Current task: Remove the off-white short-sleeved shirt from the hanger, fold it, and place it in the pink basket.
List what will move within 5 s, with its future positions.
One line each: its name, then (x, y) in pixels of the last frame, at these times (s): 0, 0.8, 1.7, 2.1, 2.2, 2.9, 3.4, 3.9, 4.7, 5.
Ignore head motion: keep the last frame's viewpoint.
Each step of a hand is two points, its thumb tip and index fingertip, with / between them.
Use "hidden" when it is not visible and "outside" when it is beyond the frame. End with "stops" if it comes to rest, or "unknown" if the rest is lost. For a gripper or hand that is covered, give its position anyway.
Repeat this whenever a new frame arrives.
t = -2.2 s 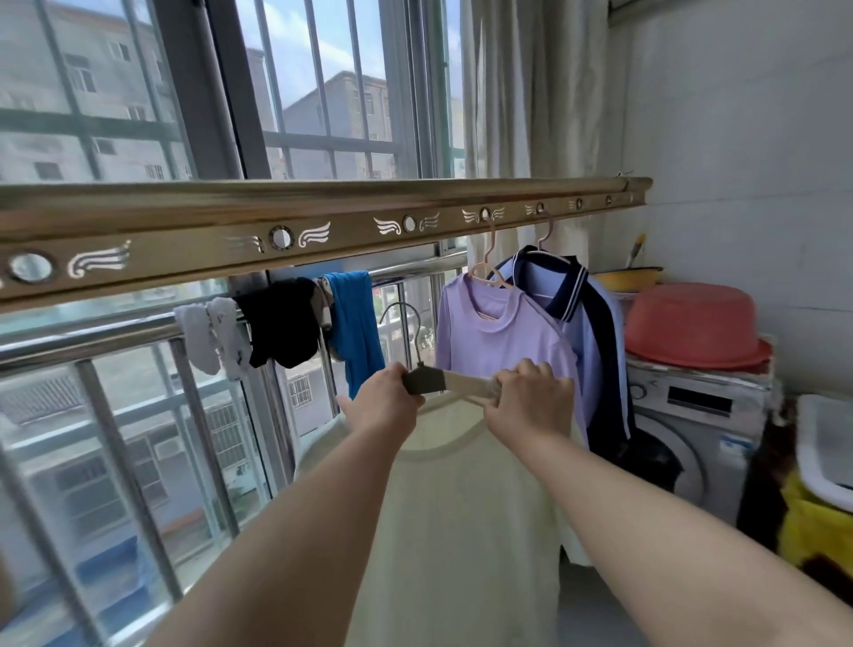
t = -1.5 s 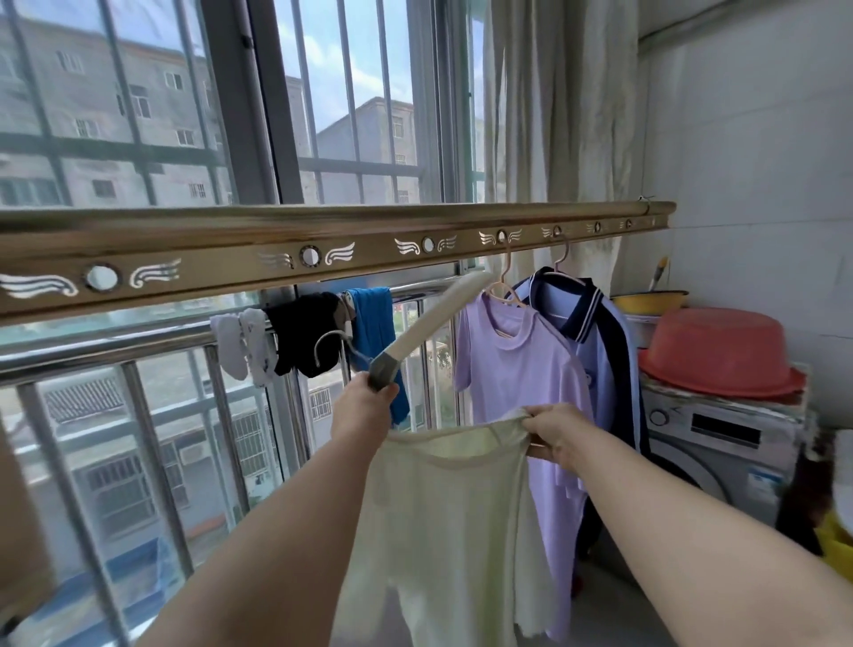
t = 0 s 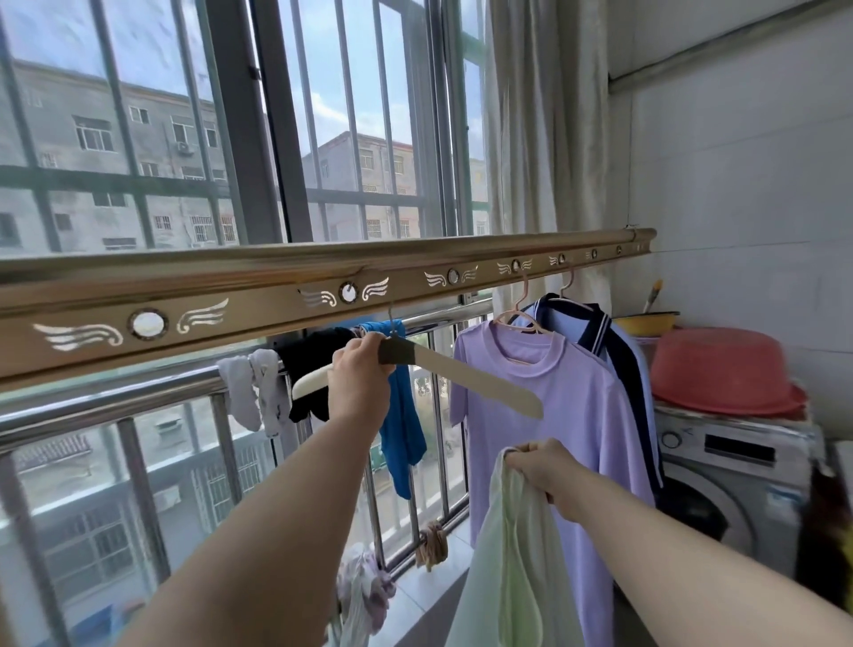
off-white short-sleeved shirt: (517, 567) (625, 641) outside outside outside outside outside outside outside outside
cream hanger with gray center: (397, 352) (357, 380) hidden hidden hidden hidden hidden hidden hidden hidden
left hand: (388, 356)/(385, 337) (611, 567)/(585, 577) (837, 480)/(819, 497) outside outside outside outside outside outside outside
right hand: (506, 458)/(508, 471) (621, 469)/(614, 468) outside outside outside outside outside outside outside outside

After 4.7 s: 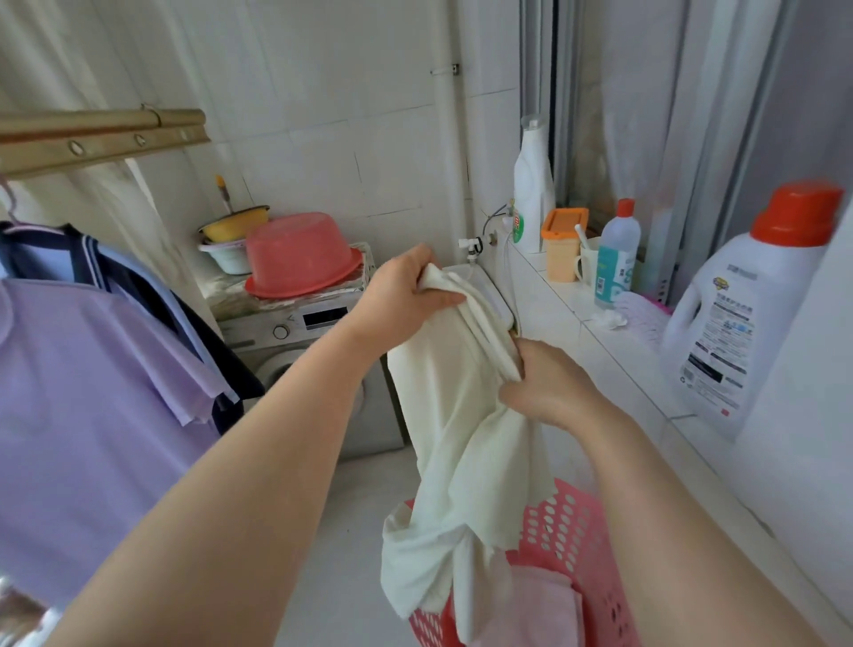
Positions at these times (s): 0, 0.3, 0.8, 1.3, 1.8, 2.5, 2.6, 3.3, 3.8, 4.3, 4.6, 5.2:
off-white short-sleeved shirt: (464, 434) (472, 384) (476, 398) (445, 415) (436, 398) (413, 443) (414, 438) (453, 398) (439, 479) (433, 459) (450, 445) (412, 416)
left hand: (459, 296)/(433, 287) (465, 230)/(454, 222) (457, 306)/(440, 290) (435, 289)/(416, 282) (421, 284)/(405, 291) (401, 362)/(398, 334) (395, 362)/(388, 333) (430, 305)/(403, 309) (445, 318)/(453, 326) (421, 314)/(414, 322) (422, 292)/(444, 304) (316, 257)/(302, 282)
right hand: (505, 387)/(497, 369) (555, 336)/(559, 349) (609, 323)/(598, 327) (598, 354)/(580, 360) (530, 364)/(546, 357) (510, 396)/(521, 395) (533, 375)/(526, 375) (571, 328)/(549, 324) (399, 338)/(424, 319) (446, 295)/(481, 309) (433, 308)/(434, 308) (584, 246)/(563, 265)

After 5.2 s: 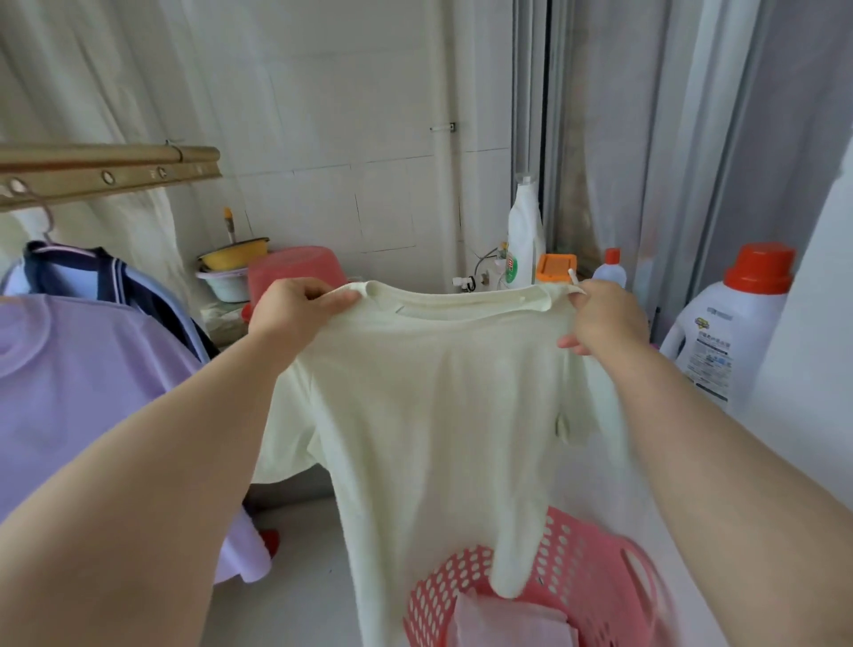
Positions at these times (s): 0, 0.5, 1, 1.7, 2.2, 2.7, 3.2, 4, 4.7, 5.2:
off-white short-sleeved shirt: (440, 434) (459, 440) (495, 454) (496, 407) (454, 409) (485, 373) (501, 495) outside outside outside
left hand: (359, 287)/(345, 309) (378, 322)/(351, 339) (481, 274)/(478, 302) (512, 310)/(492, 297) (467, 312)/(459, 298) (462, 281)/(452, 269) (490, 460)/(487, 439) outside outside outside
right hand: (590, 287)/(571, 302) (594, 272)/(593, 291) (488, 276)/(487, 307) (494, 303)/(475, 296) (532, 403)/(545, 399) (585, 309)/(571, 303) (673, 484)/(657, 475) outside outside outside

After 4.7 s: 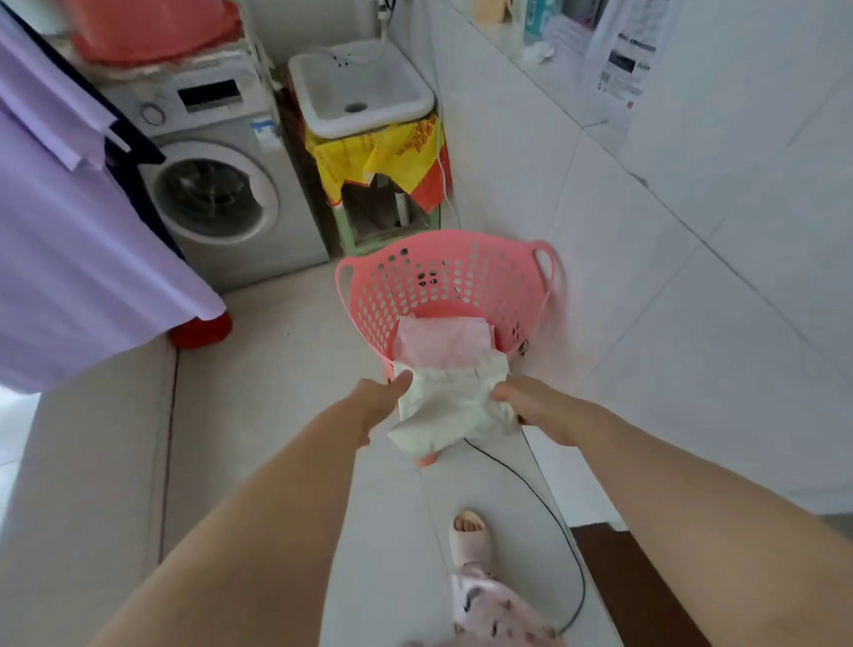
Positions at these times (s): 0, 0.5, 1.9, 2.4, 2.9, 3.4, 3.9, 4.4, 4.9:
off-white short-sleeved shirt: (449, 403) (460, 381) (362, 80) (233, 58) (203, 96) (215, 141) (188, 155) (335, 241) (413, 253)
left hand: (411, 371)/(379, 395) (418, 365)/(417, 365) outside outside outside (196, 37)/(228, 91) (48, 105)/(181, 138) (277, 210)/(278, 215) (377, 247)/(373, 239)
right hand: (493, 397)/(486, 401) (511, 375)/(500, 370) (326, 3)/outside (382, 151)/(365, 148) (340, 87)/(341, 129) (264, 113)/(260, 112) (307, 123)/(269, 71) (425, 162)/(403, 202) (457, 243)/(454, 245)

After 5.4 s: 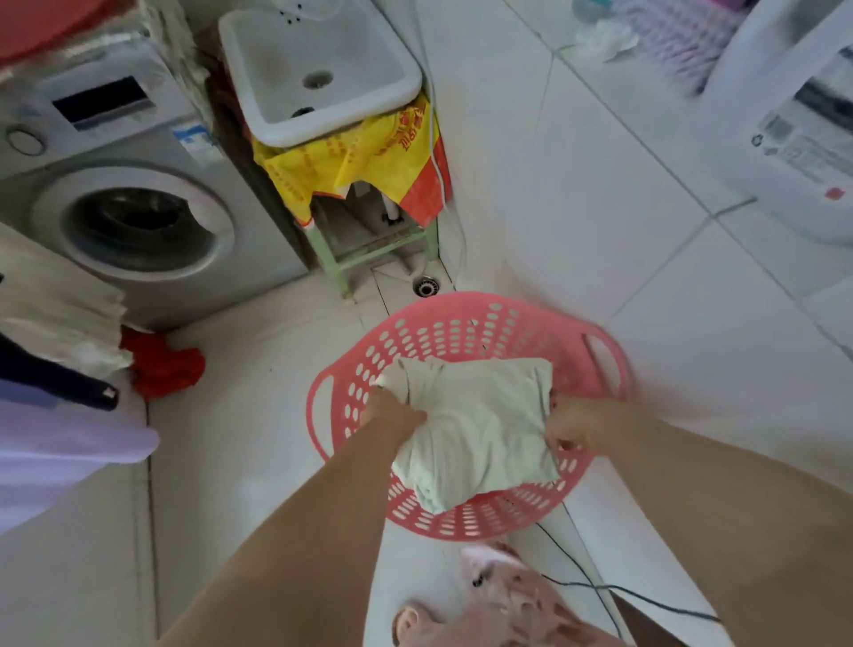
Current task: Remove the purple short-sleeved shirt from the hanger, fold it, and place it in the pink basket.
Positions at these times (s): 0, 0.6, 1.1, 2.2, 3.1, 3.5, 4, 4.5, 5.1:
off-white short-sleeved shirt: (475, 427) (467, 432) (435, 480) hidden hidden hidden hidden hidden hidden
purple short-sleeved shirt: (53, 447) (53, 447) (53, 447) (53, 447) outside outside outside outside outside
left hand: (423, 414)/(394, 401) (377, 398)/(388, 390) (253, 466)/(264, 449) unknown
right hand: (549, 448)/(539, 436) (476, 392)/(468, 390) (361, 434)/(354, 438) unknown

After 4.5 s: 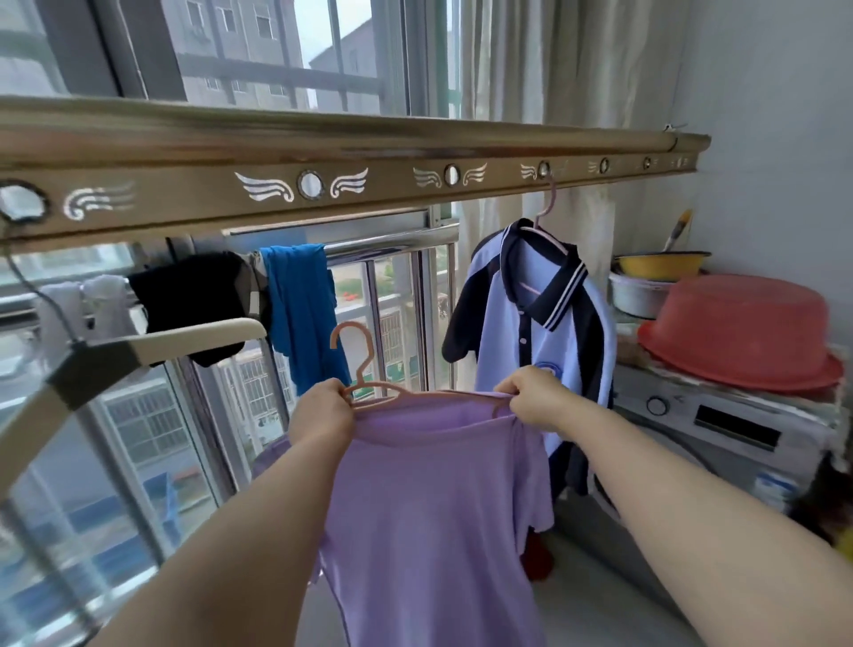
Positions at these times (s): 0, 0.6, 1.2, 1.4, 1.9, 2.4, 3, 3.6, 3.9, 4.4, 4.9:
purple short-sleeved shirt: (426, 520) (444, 507) (507, 466) (502, 461) (433, 467) (453, 495) (533, 521) outside outside outside outside
peach plastic hanger: (373, 390) (386, 341) (385, 256) (375, 259) (343, 259) (286, 254) (286, 254) (286, 254) hidden hidden hidden
left hand: (338, 398)/(348, 401) (368, 363)/(376, 370) (353, 247)/(367, 256) (342, 241)/(356, 244) (304, 237)/(317, 237) (289, 300)/(279, 274) (441, 438)/(450, 445) (766, 502)/(745, 507) outside outside unknown
right hand: (527, 407)/(508, 418) (543, 418)/(509, 403) (482, 362)/(469, 367) (462, 363)/(455, 360) (445, 356)/(433, 354) (436, 367)/(424, 371) (604, 392)/(579, 384) outside unknown

